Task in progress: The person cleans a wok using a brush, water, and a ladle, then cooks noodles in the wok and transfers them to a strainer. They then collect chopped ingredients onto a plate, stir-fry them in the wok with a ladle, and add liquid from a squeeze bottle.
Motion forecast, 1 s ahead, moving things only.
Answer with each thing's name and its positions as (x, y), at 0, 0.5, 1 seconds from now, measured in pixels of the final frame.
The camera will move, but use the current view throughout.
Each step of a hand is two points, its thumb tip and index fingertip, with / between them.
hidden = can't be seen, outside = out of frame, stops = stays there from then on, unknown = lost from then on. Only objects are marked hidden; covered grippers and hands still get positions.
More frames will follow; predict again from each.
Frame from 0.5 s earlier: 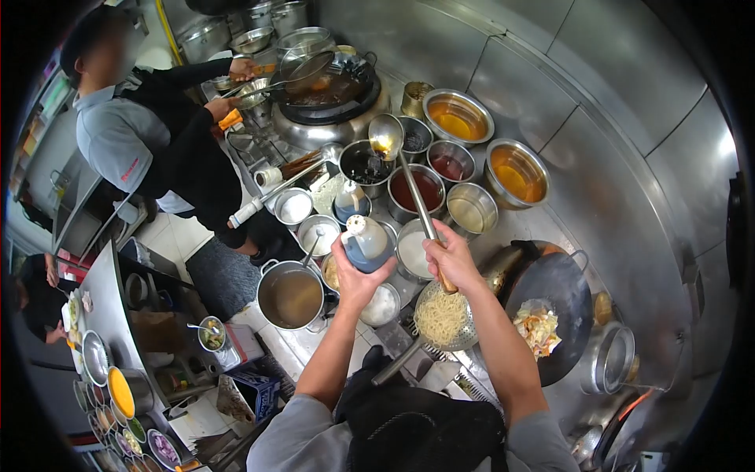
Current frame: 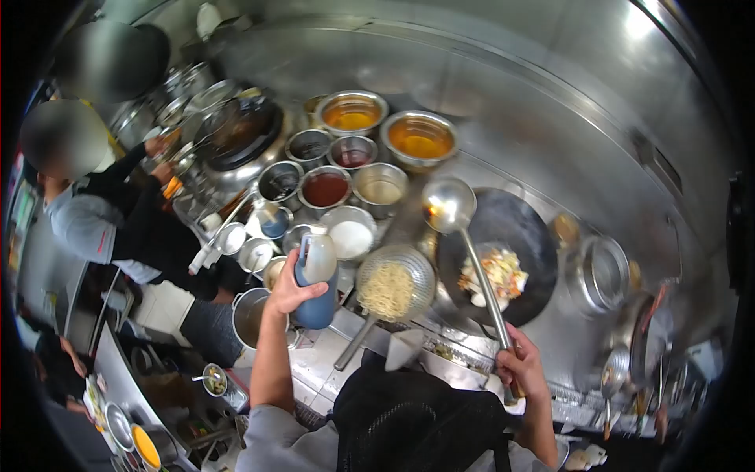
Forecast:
squeeze bottle of dark sauce: (315, 280) (458, 316) (439, 296)
long-handled steel ladle: (474, 265) (539, 349) (557, 339)
left hand: (327, 288)/(312, 252) (478, 329)/(464, 304) (452, 303)/(431, 260)
right hand: (501, 354)/(504, 324) (534, 426)/(544, 400) (555, 406)/(565, 383)

